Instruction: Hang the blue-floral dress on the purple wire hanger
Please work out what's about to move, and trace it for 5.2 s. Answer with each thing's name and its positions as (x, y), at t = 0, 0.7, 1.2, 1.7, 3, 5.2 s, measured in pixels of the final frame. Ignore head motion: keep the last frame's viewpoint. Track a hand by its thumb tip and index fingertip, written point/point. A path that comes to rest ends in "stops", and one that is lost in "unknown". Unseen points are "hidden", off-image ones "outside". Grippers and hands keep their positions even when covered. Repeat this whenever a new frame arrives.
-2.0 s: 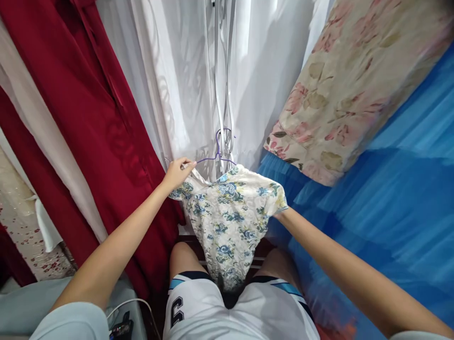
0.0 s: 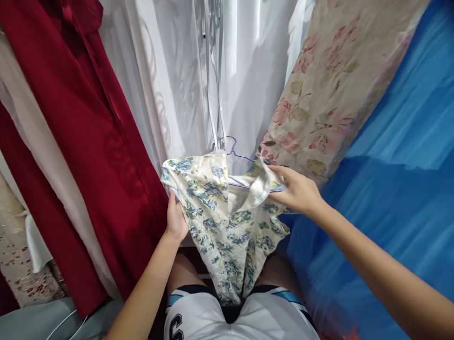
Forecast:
blue-floral white dress: (223, 219) (223, 226) (225, 224) (223, 224) (237, 220) (257, 226)
purple wire hanger: (236, 168) (228, 183) stops
right hand: (267, 191)/(269, 169) (228, 246)/(226, 253) (230, 246)/(231, 249) (231, 248)/(233, 256) (237, 256)/(240, 268) (269, 232)/(266, 238)

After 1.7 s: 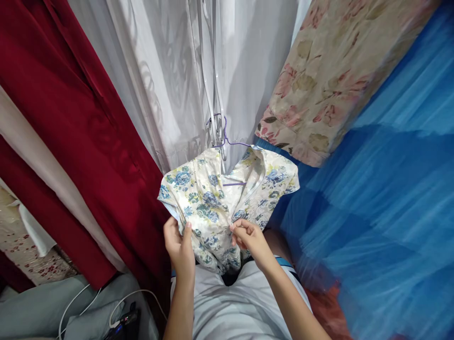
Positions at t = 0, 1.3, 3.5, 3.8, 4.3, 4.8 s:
blue-floral white dress: (221, 203) (235, 199) (256, 204) (275, 226) (253, 263) (239, 228)
left hand: (193, 224)/(185, 214) (234, 238)/(236, 244) (225, 203)/(227, 206) (247, 213)/(248, 201) (231, 248)/(226, 259) (185, 211)/(182, 208)
right hand: (230, 225)/(232, 232) (236, 232)/(239, 242) (267, 208)/(264, 214) (259, 206)/(235, 213) (275, 263)/(255, 260) (253, 184)/(249, 181)

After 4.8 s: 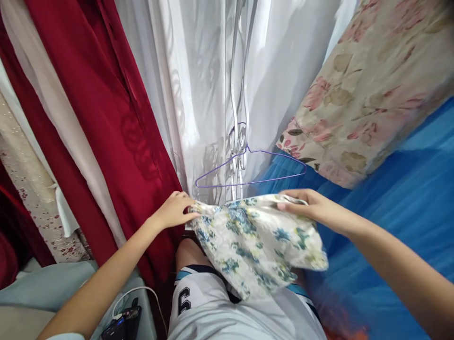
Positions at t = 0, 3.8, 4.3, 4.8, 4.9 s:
blue-floral white dress: (255, 241) hidden (231, 215) (226, 217) (228, 215)
purple wire hanger: (250, 166) hidden (239, 169) stops
right hand: (275, 197)/(270, 193) (289, 299)/(256, 295) (245, 235)/(245, 239) (241, 234)/(243, 243) (241, 241)/(244, 248)

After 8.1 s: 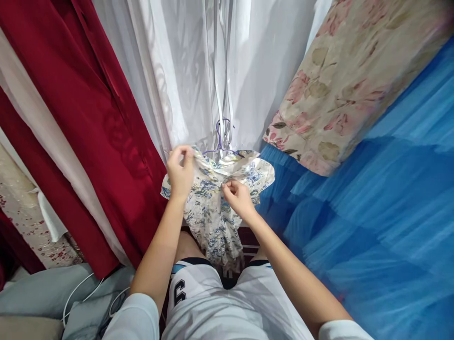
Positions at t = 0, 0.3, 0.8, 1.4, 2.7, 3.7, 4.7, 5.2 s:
blue-floral white dress: (216, 203) (222, 194) (241, 219) (262, 259) (222, 207) (226, 208) (158, 248) (230, 201)
purple wire hanger: (220, 158) (220, 158) (220, 158) (220, 158) (217, 156) (219, 155) (178, 188) (249, 142)
left hand: (191, 152)/(193, 154) (159, 173)/(162, 172) (230, 202)/(230, 202) (250, 252)/(254, 248) (170, 162)/(174, 164) (184, 164)/(181, 164) (224, 155)/(225, 168) (177, 181)/(197, 185)
right hand: (223, 185)/(224, 192) (217, 201)/(219, 207) (260, 221)/(255, 220) (266, 245)/(262, 243) (247, 167)/(240, 165) (281, 168)/(263, 172) (222, 207)/(222, 165) (276, 174)/(280, 152)

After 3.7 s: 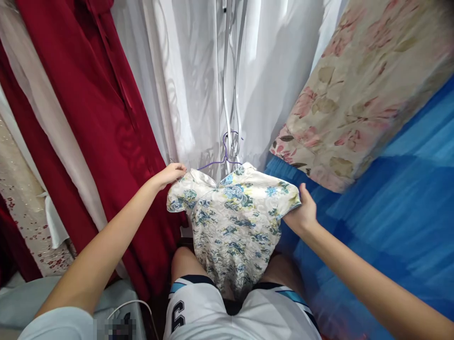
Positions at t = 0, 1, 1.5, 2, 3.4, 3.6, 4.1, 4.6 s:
blue-floral white dress: (233, 222) (162, 264) (238, 215) (241, 225) (239, 212) (241, 222) (240, 219) (248, 219)
purple wire hanger: (227, 167) (186, 201) (261, 156) (248, 174) (244, 162) stops
left hand: (190, 173)/(187, 173) (232, 167)/(233, 179) (183, 192)/(203, 196) unknown
right hand: (291, 182)/(272, 184) (229, 221)/(230, 178) (286, 189)/(290, 166) (279, 211)/(284, 182) (254, 177)/(255, 187) (258, 184)/(258, 193) (238, 205)/(240, 214) (251, 230)/(255, 241)

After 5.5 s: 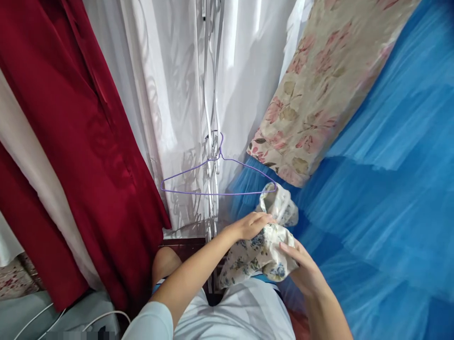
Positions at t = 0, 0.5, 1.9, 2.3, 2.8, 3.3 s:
blue-floral white dress: (264, 244) (259, 255) (207, 220) (221, 222) (222, 219) (218, 218)
purple wire hanger: (220, 176) (220, 176) (222, 176) (224, 169) (216, 167) (218, 167)
right hand: (285, 238)/(270, 226) (287, 232)/(282, 235) (233, 196)/(237, 201) (263, 186)/(262, 175) unknown

